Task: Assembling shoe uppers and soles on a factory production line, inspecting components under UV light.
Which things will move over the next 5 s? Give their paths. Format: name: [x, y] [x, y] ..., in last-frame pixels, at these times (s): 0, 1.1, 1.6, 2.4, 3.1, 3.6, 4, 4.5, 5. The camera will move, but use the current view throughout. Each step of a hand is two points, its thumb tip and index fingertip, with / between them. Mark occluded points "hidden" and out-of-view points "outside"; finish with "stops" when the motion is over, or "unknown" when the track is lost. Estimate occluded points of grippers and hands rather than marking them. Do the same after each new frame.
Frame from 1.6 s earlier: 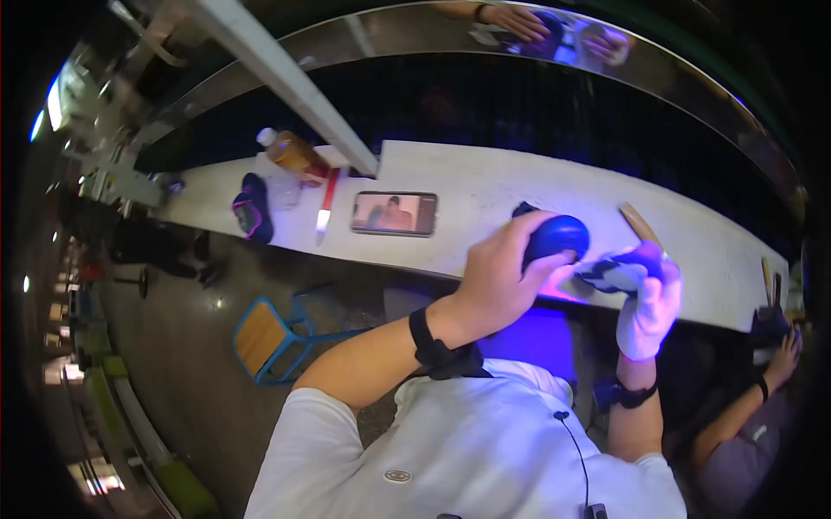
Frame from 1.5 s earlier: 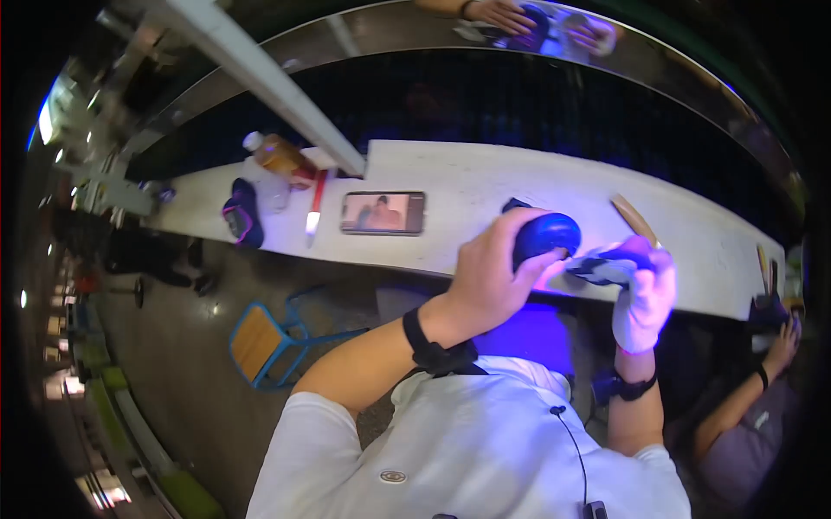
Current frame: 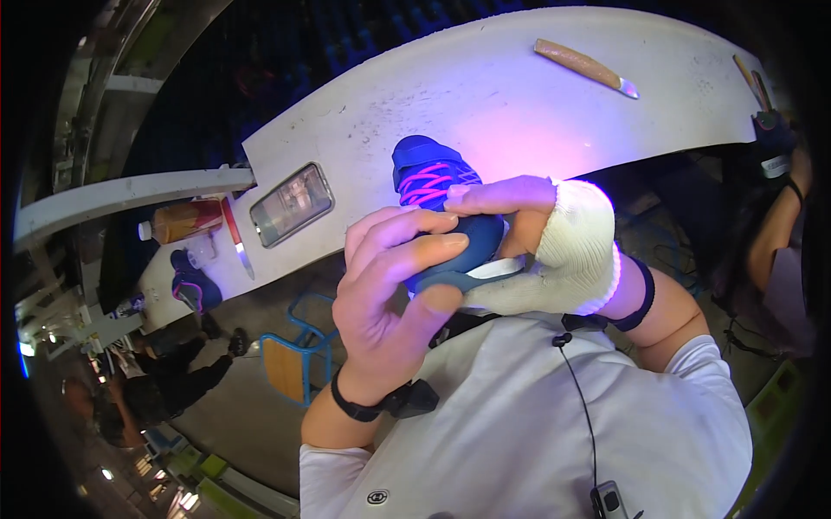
navy shoe upper with pink laces: [439, 201] [385, 240] [435, 190] [477, 185] [550, 158] [448, 155] [436, 152] [378, 132] [545, 159]
white shoe sole with dark tread: [474, 274] [415, 271] [458, 249] [521, 246] [581, 197] [521, 131] [489, 122] [425, 116] [559, 130]
left hand: [455, 294]/[447, 238] [398, 293]/[349, 238] [443, 278]/[408, 197] [542, 244]/[491, 233] [554, 213]/[538, 181] [487, 197]/[450, 92] [476, 202]/[416, 138] [416, 148]/[377, 127] [531, 227]/[496, 149]
right hand: [476, 296]/[483, 248] [428, 251]/[434, 234] [475, 249]/[498, 177] [523, 290]/[515, 181] [609, 206]/[603, 161] [580, 93]/[540, 91] [444, 111]/[426, 102] [339, 65]/[332, 78] [579, 138]/[477, 73]

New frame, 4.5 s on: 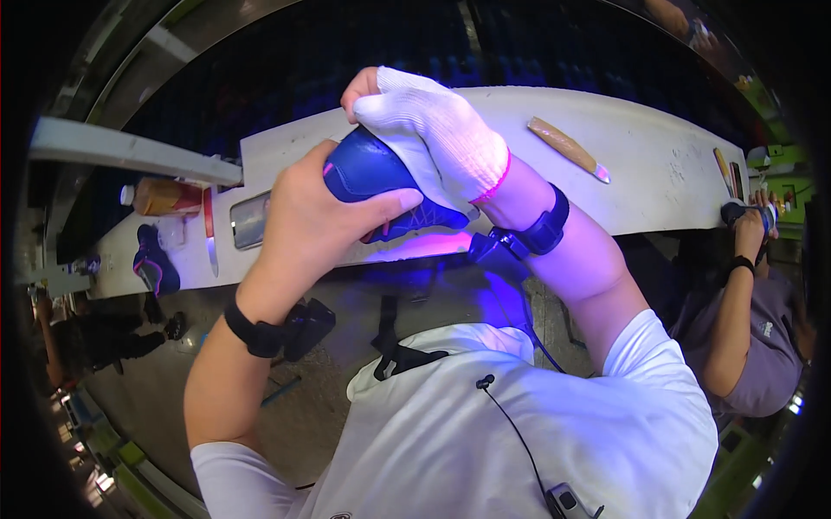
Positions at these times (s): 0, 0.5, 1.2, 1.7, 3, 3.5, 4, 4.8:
navy shoe upper with pink laces: [379, 179] [514, 235] [387, 245] hidden hidden hidden hidden hidden
white shoe sole with dark tread: [422, 175] [531, 213] [416, 272] hidden hidden hidden hidden hidden
navy shoe upper with pink laces: hidden hidden hidden [205, 123] [404, 196] [414, 207] [446, 242] [412, 252]
white shoe sole with dark tread: hidden hidden hidden hidden [180, 37] [525, 221] [467, 288] [441, 322]
left hand: [407, 200]/[376, 172] [489, 287]/[475, 217] [384, 285]/[354, 249] [233, 77]/[223, 85] [427, 285]/[451, 264] [428, 231]/[393, 189] [432, 296]/[426, 282] [449, 335]/[438, 290]
right hand: [365, 112]/[354, 120] [545, 228]/[477, 154] [433, 284]/[421, 201] unknown

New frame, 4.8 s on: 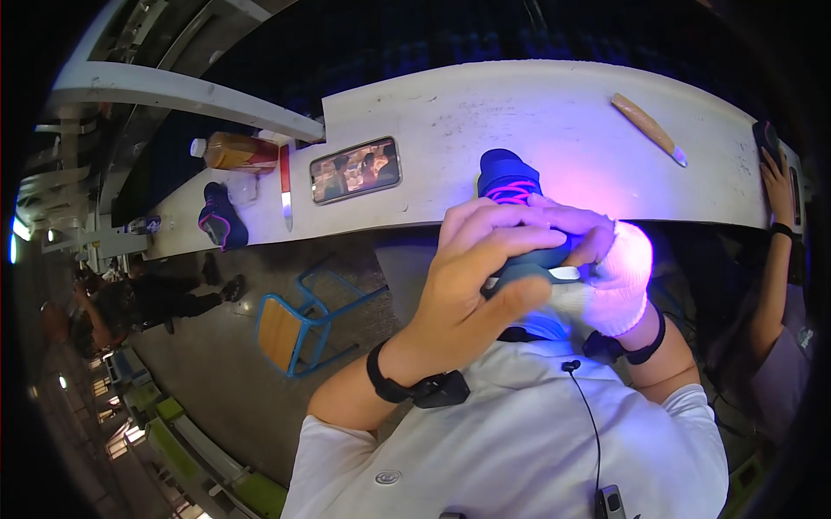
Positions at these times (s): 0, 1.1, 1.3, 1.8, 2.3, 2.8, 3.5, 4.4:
navy shoe upper with pink laces: [514, 201] [452, 231] [442, 241] [505, 203] [556, 207] [554, 203] [588, 180] [473, 148]
white shoe sole with dark tread: [539, 275] [456, 278] [452, 278] [511, 262] [570, 253] [572, 264] [590, 220] [518, 148]
left hand: [549, 288]/[539, 241] [447, 296]/[431, 259] [448, 293]/[414, 224] [481, 279]/[474, 208] [568, 265]/[548, 237] [577, 278]/[552, 251] [551, 223]/[553, 173] [500, 182]/[467, 141]
right hand: [531, 301]/[569, 271] [483, 274]/[504, 233] [473, 270]/[491, 242] [523, 258]/[552, 210] [572, 309]/[596, 222] [569, 300]/[591, 235] [654, 210]/[644, 200] [481, 75]/[463, 87]

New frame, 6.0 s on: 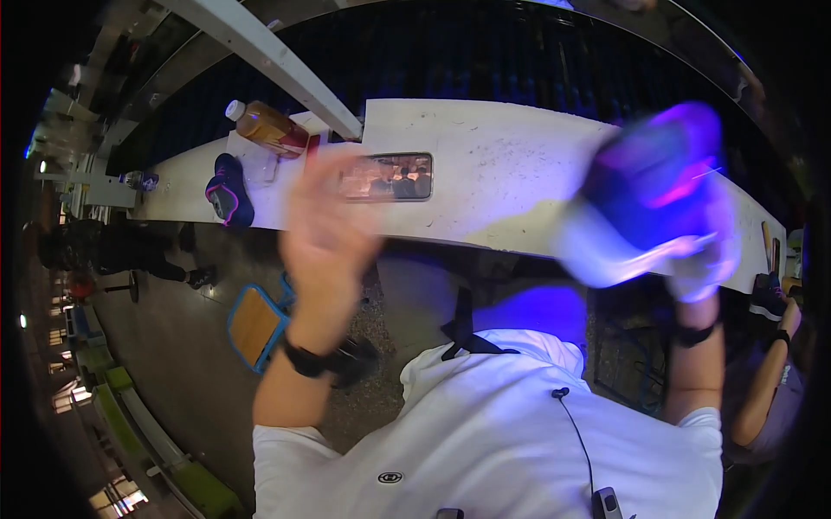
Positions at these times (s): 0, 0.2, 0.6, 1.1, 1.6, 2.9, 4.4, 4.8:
navy shoe upper with pink laces: [229, 191] [229, 191] [225, 210] [488, 230] [564, 190] [555, 203] [546, 165] [535, 220]
white shoe sole with dark tread: hidden hidden hidden hidden hidden [730, 53] [569, 213] [636, 250]
left hand: [360, 206]/[323, 153] [248, 197]/[223, 203] [227, 214]/[224, 214] [462, 244]/[456, 212] [498, 207]/[481, 166] [548, 241]/[509, 189] [553, 160]/[524, 150] [539, 239]/[527, 188]

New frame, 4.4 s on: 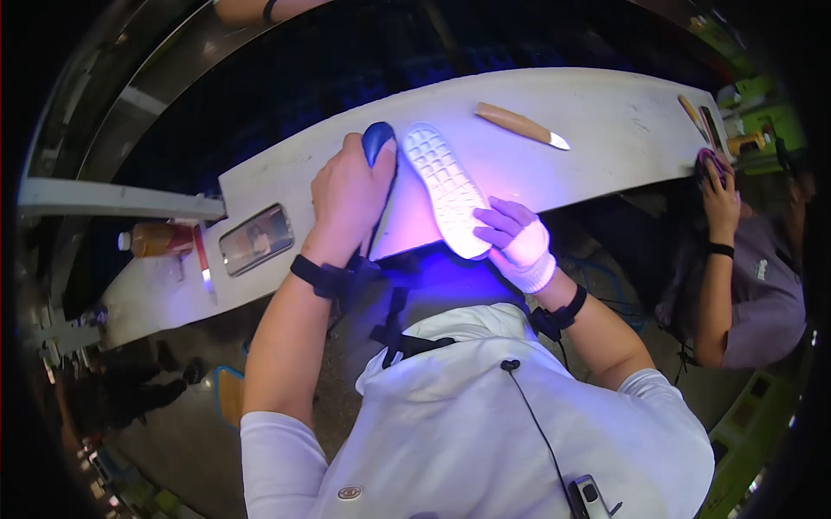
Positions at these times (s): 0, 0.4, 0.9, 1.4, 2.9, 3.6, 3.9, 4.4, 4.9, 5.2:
navy shoe upper with pink laces: [378, 162] [380, 223] [391, 224] [390, 236] [355, 270] [336, 287] [343, 278] [407, 222] [424, 234] [421, 229]
white shoe sole with dark tread: [445, 189] [513, 204] [487, 246] [412, 269] [363, 317] [349, 324] [370, 304] [446, 262] [451, 273] [446, 271]
left hand: [397, 149]/[369, 150] [392, 240]/[360, 197] [413, 247]/[372, 235] [399, 294]/[378, 270] [397, 340]/[361, 275] [350, 335]/[319, 283] [367, 314]/[315, 265] [438, 287]/[416, 228] [457, 278]/[420, 262] [466, 280]/[417, 264]
right hand: [493, 245]/[483, 231] [542, 220]/[551, 199] [509, 250]/[514, 211] [426, 280]/[444, 246] [390, 305]/[390, 275] [380, 285]/[378, 268] [379, 294]/[380, 282] [445, 311]/[435, 219] [447, 313]/[442, 237] [447, 305]/[445, 235]

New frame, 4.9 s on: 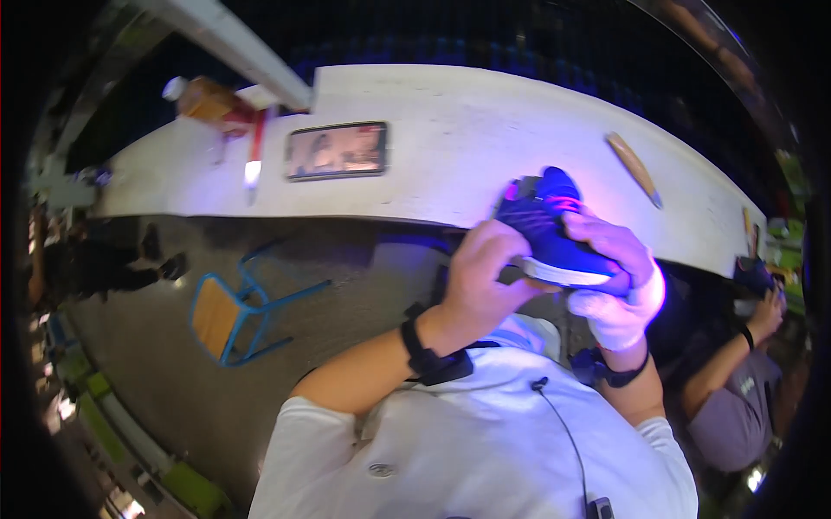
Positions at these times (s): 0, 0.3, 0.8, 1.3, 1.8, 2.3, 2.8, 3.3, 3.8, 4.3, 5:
navy shoe upper with pink laces: [548, 227] [548, 221] [552, 220] [563, 227] [567, 213] [558, 208] [486, 166] [532, 160] [567, 138] [621, 253] [468, 213]
white shoe sole with dark tread: [561, 275] [559, 272] [573, 277] [579, 286] [584, 250] [568, 248] [557, 187] [598, 166] [598, 154] [636, 240] [499, 242]
left hand: [544, 280]/[524, 252] [556, 286]/[527, 253] [573, 289]/[548, 263] [580, 313]/[559, 268] [544, 252]/[555, 229] [545, 254]/[554, 222] [521, 222]/[531, 129] [546, 214]/[521, 138] [568, 168]/[535, 118] [577, 279]/[609, 205] [456, 246]/[432, 213]
right hand: [555, 314]/[589, 239] [558, 306]/[590, 238] [574, 326]/[598, 234] [585, 303]/[615, 270] [629, 224]/[611, 208] [573, 260]/[592, 231] [613, 173]/[575, 162] [614, 123]/[602, 112] [597, 80]/[572, 79] [649, 265]/[626, 184] [512, 261]/[517, 205]

